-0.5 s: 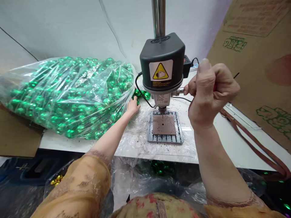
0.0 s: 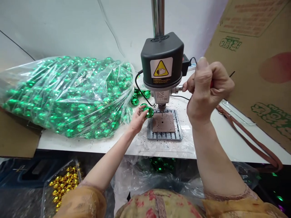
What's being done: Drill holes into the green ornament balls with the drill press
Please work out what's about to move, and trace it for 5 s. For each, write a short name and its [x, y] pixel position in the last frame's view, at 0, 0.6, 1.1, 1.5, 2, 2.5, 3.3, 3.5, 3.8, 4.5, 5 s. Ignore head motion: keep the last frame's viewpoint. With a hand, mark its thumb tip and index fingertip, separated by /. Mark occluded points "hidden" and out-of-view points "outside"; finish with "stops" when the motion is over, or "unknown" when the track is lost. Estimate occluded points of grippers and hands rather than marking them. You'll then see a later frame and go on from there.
shiny green ornament ball: [149, 112] [161, 116] [164, 119] [164, 119] [163, 119] [163, 119] [166, 150] hidden hidden hidden hidden
shiny green ornament ball: hidden [146, 105] [146, 105] [146, 105] [146, 105] [146, 105] [146, 105] [146, 105] [146, 105] [152, 111] [161, 115]
drill press lever with red grip: [196, 86] [198, 85] [197, 85] [195, 93] [193, 98] [191, 100] [197, 83] [198, 84] stops
left hand: [148, 109]/[146, 106] [162, 118]/[159, 111] [167, 124]/[162, 114] [167, 124]/[162, 115] [167, 124]/[161, 115] [167, 124]/[162, 115] [171, 157]/[167, 143] [176, 183]/[176, 168] [142, 106]/[142, 103] [149, 110]/[146, 107] [161, 117]/[156, 111]
right hand: [201, 58]/[201, 87] [201, 60]/[201, 87] [201, 60]/[202, 87] [199, 76]/[198, 101] [197, 88]/[197, 108] [195, 96]/[196, 113] [201, 52]/[202, 81] [203, 55]/[201, 84] [203, 58]/[199, 86] [202, 62]/[199, 88] [203, 63]/[200, 88]

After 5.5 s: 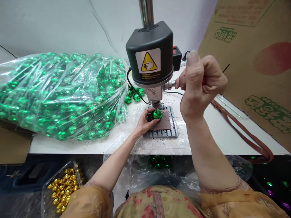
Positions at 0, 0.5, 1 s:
drill press lever with red grip: [189, 82] [187, 74] [188, 86]
right hand: [193, 53]/[192, 84] [186, 38]/[194, 74] [190, 63]/[192, 92]

